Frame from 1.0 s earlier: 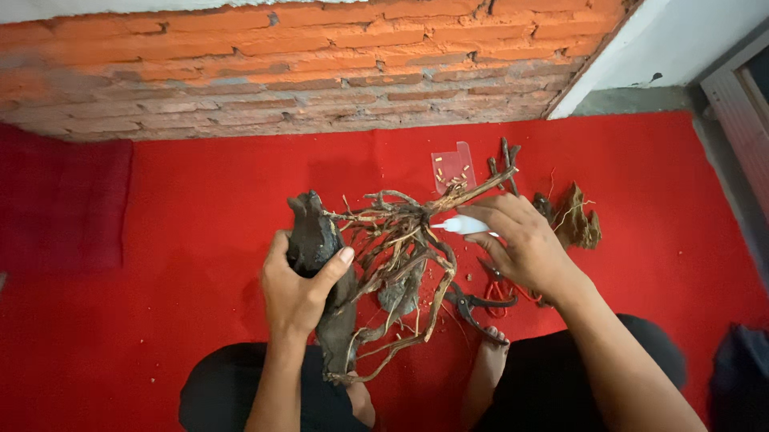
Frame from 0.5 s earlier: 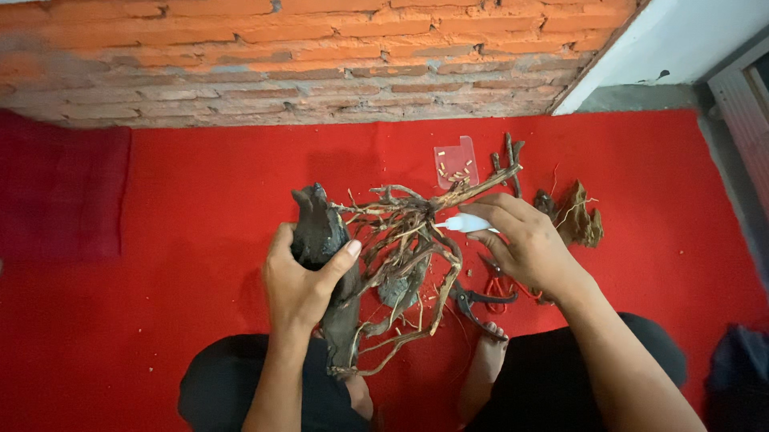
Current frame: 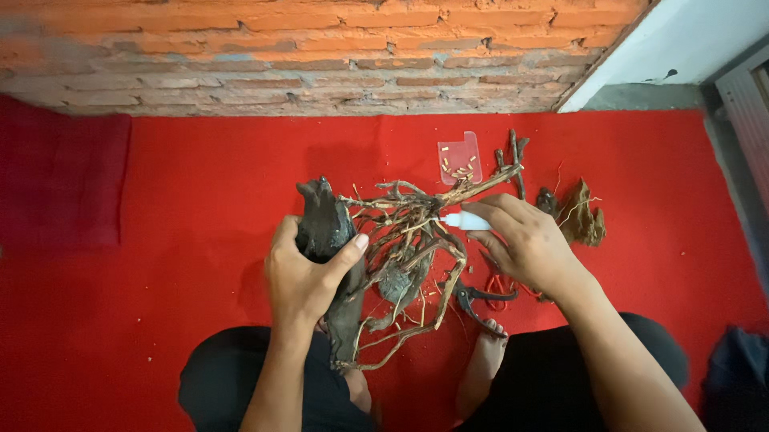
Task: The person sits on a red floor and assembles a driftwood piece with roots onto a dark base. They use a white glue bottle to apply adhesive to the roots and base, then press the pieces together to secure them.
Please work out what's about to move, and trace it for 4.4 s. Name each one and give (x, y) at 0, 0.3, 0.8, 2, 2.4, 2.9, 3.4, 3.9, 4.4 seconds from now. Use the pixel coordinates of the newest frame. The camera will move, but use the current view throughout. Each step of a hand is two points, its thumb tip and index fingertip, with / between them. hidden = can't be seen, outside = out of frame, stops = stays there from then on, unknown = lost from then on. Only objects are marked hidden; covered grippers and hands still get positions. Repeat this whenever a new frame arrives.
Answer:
white glue bottle: (470, 221) (469, 222) (468, 223) (471, 223) (473, 223) (489, 213) (493, 210) (506, 200) (555, 173)
right hand: (473, 239)/(469, 218) (473, 239)/(469, 219) (473, 242)/(469, 222) (474, 241)/(471, 221) (476, 242)/(474, 220) (486, 234)/(490, 210) (484, 230)/(495, 198) (487, 222)/(498, 188) (543, 183)/(550, 161)

